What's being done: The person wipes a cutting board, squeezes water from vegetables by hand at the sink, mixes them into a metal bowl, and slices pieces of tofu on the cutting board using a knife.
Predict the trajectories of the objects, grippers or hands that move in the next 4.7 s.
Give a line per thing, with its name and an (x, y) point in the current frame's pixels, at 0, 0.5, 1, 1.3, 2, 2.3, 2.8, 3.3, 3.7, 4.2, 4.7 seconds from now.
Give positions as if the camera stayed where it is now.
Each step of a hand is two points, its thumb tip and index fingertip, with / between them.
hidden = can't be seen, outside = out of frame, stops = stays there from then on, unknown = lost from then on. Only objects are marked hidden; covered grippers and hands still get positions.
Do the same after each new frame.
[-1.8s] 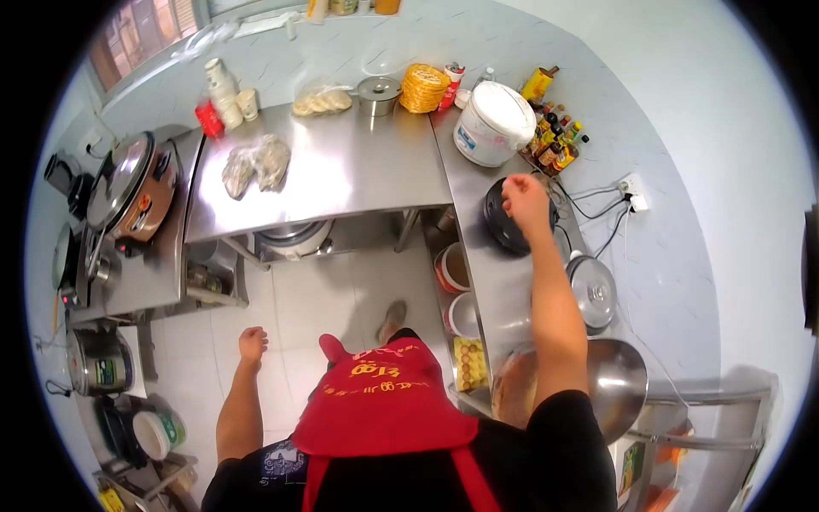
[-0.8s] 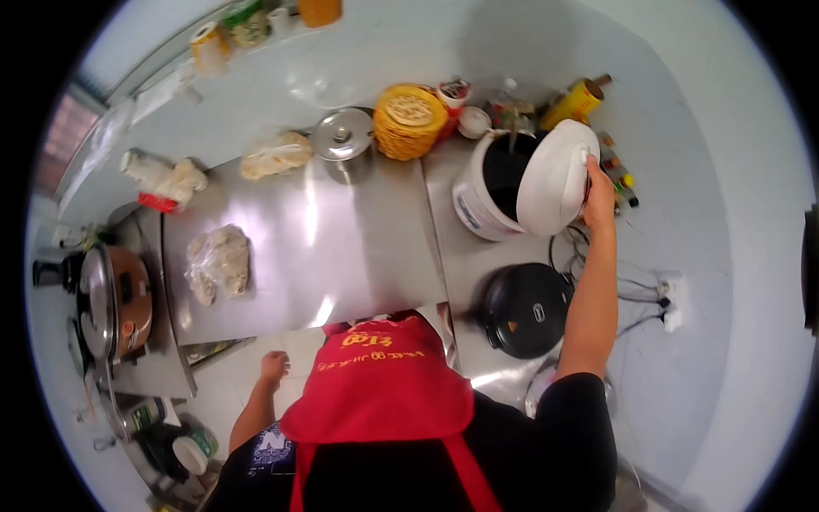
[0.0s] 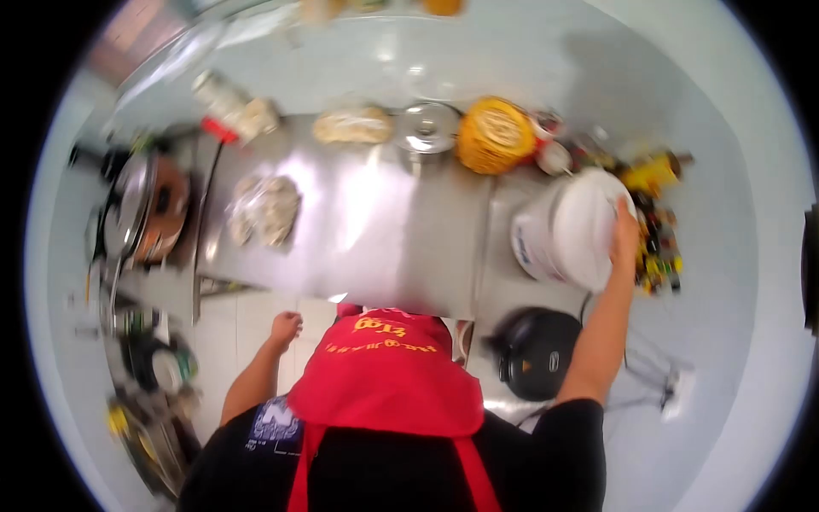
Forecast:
left hand: (299, 319)/(300, 317) (302, 388)/(303, 388) (279, 384)/(280, 381) (258, 396)/(260, 387) (214, 436)/(216, 432) (191, 426)/(192, 425) (152, 500)/(152, 504) (135, 470)/(132, 478) (216, 485)/(220, 486) (225, 498)/(226, 497) outside
right hand: (622, 198)/(611, 214) (608, 187)/(601, 198) (552, 216)/(543, 222) (285, 352)/(291, 349) (207, 427)/(219, 425) (186, 416)/(194, 411) (200, 397)/(203, 395) (169, 424)/(171, 420) (168, 426)/(170, 423) (161, 474)/(160, 467) (181, 484)/(180, 477)

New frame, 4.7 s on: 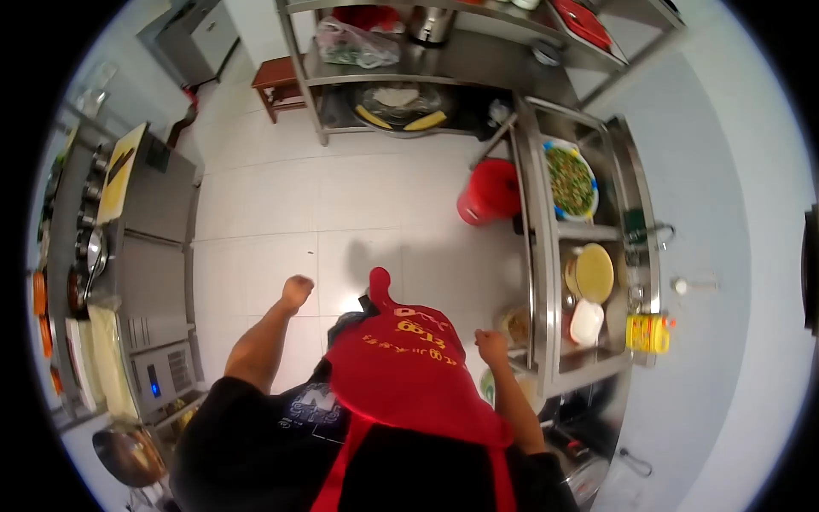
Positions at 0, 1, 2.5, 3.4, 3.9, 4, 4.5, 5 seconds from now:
large yellow tofu slab: (425, 122) (425, 122) (425, 122) (423, 130) (409, 112) (397, 110) (226, 113) (114, 156)
left hand: (311, 285)/(311, 288) (319, 236)/(321, 241) (312, 208)/(313, 214) (322, 257)/(324, 263) (312, 246)/(313, 250) (309, 238)/(311, 243) (205, 131)/(218, 138) (113, 173)/(120, 164)
right hand: (476, 334)/(479, 345) (463, 179)/(470, 190) (439, 146)/(443, 150) (422, 123)/(428, 129) (413, 110)/(415, 112) (404, 109)/(405, 112) (235, 109)/(234, 118) (113, 135)/(121, 143)

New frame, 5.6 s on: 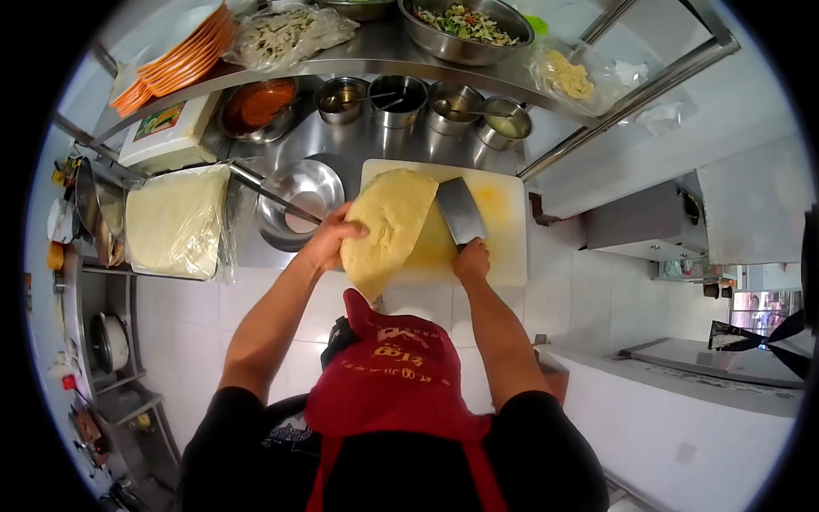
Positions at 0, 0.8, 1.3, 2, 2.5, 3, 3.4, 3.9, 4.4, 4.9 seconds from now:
large yellow tofu slab: (388, 228) (439, 231) (420, 230) stops
cleaver with wooden handle: (461, 214) (483, 226) (454, 228) (442, 214) (439, 205) (526, 233) (525, 219) (464, 206) stops
yellow tofu wedge: hidden hidden hidden (469, 220) (469, 220) (467, 228) (482, 222) (485, 257) (496, 458) outside
left hand: (363, 231)/(376, 206) (422, 261)/(434, 237) (426, 265)/(436, 246) (424, 261)/(435, 240) (422, 260)/(434, 240) (462, 228)/(454, 210) (474, 244)/(460, 221) (476, 267)/(467, 248) (488, 464)/(485, 442) outside
right hand: (460, 257)/(474, 246) (489, 268)/(494, 269) (460, 270)/(468, 269) (448, 250)/(457, 251) (446, 243)/(454, 240) (527, 270)/(535, 260) (527, 258)/(533, 244) (514, 263)/(503, 260) (461, 470)/(514, 469) outside

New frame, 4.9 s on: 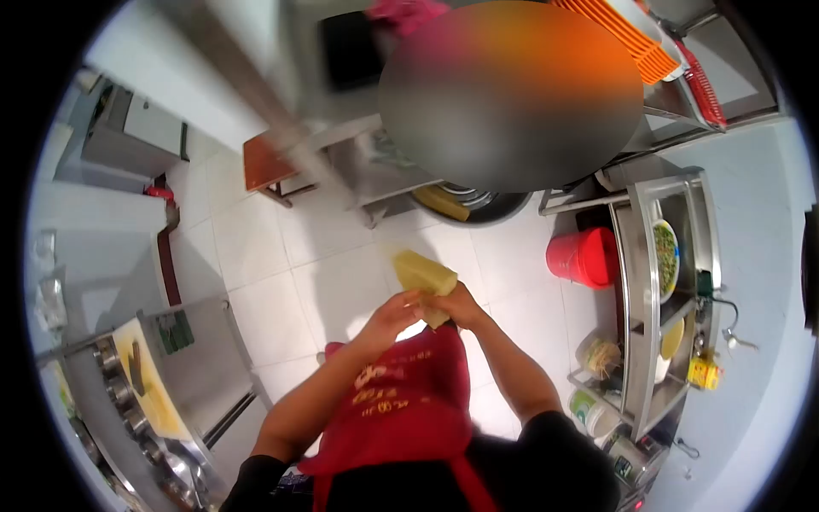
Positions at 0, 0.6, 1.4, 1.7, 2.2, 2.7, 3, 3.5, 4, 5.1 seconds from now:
cleaver with wooden handle: (136, 369) (136, 369) (136, 369) (136, 369) (138, 373) (135, 363) (134, 388) (140, 400) stops
yellow tofu wedge: (425, 282) (482, 188) hidden hidden hidden hidden hidden hidden hidden hidden
left hand: (419, 312)/(421, 293) (396, 328)/(389, 334) (282, 408)/(283, 404) (223, 446)/(217, 442) (159, 416)/(145, 415) (145, 398)/(146, 414) (147, 404)/(140, 399) stops
right hand: (424, 301)/(426, 276) (488, 192)/(487, 184) (300, 344)/(297, 336) (198, 364)/(198, 356) (138, 367)/(129, 367) (124, 359)/(121, 358) (115, 381)/(115, 380) (121, 391)/(121, 388) (122, 389)/(120, 384) (126, 384)/(121, 380)

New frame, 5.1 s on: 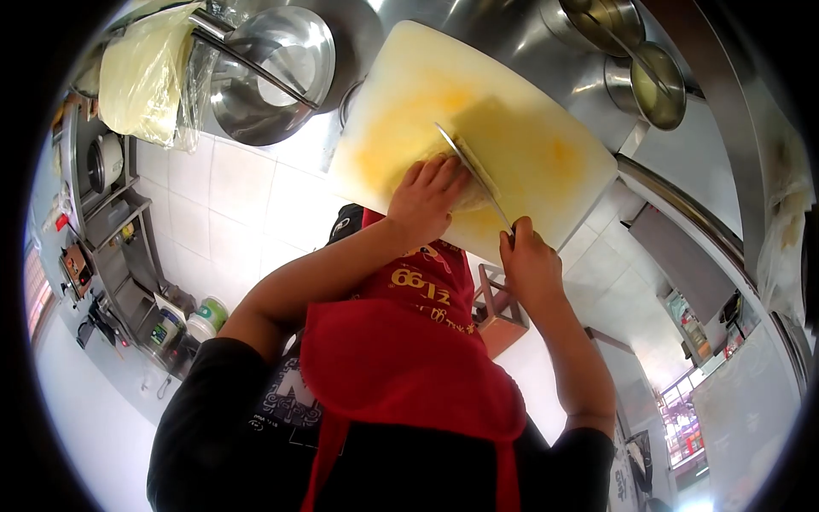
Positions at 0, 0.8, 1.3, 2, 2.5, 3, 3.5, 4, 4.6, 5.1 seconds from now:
large yellow tofu slab: (458, 179) (458, 179) (458, 180) (444, 177) (438, 176) (450, 200) (446, 186) (432, 182) stops
cleaver with wooden handle: (470, 170) (467, 156) (487, 141) (498, 207) (483, 173) (573, 226) (550, 182) (466, 190) (465, 192) (461, 174)
thin tofu slice: hidden (480, 158) (507, 175) (520, 187) (520, 187) (511, 179) (499, 138) stops
left hand: (447, 210)/(467, 170) (448, 206)/(468, 165) (442, 217)/(466, 180) (470, 215)/(481, 202) (466, 218)/(479, 204) (528, 171)/(529, 151) (458, 159)/(464, 138) (448, 219)/(460, 192) (453, 220)/(460, 186) (456, 213)/(464, 184)
right hand: (504, 235)/(520, 237) (496, 213)/(511, 212) (504, 216)/(519, 214) (502, 270)/(516, 271) (485, 234)/(500, 238) (539, 276)/(545, 283) (535, 251)/(542, 259) (487, 260)/(495, 254) (489, 261)/(497, 260) (491, 239)/(497, 242)

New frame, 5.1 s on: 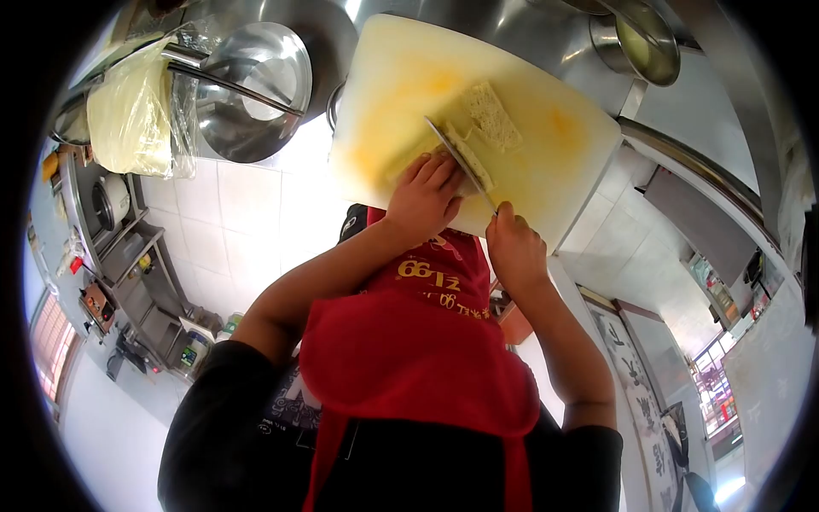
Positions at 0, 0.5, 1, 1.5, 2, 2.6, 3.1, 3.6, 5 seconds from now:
cleaver with wooden handle: (458, 159) (466, 164) (456, 162) (457, 173) (452, 165) (444, 139) (459, 190) (450, 186) (434, 145)
left hand: (459, 199)/(462, 169) (455, 196)/(461, 162) (443, 210)/(448, 179) (445, 207)/(450, 171) (448, 204)/(450, 169) (446, 208)/(451, 172) (431, 212)/(436, 186) (436, 208)/(441, 176) (432, 217)/(432, 181)
right hand: (498, 221)/(505, 224) (495, 219)/(507, 217) (488, 228)/(501, 232) (488, 235)/(499, 238) (484, 222)/(497, 223) (473, 192)/(487, 194) (486, 250)/(497, 254) (482, 246)/(494, 250) (461, 200)/(474, 200)

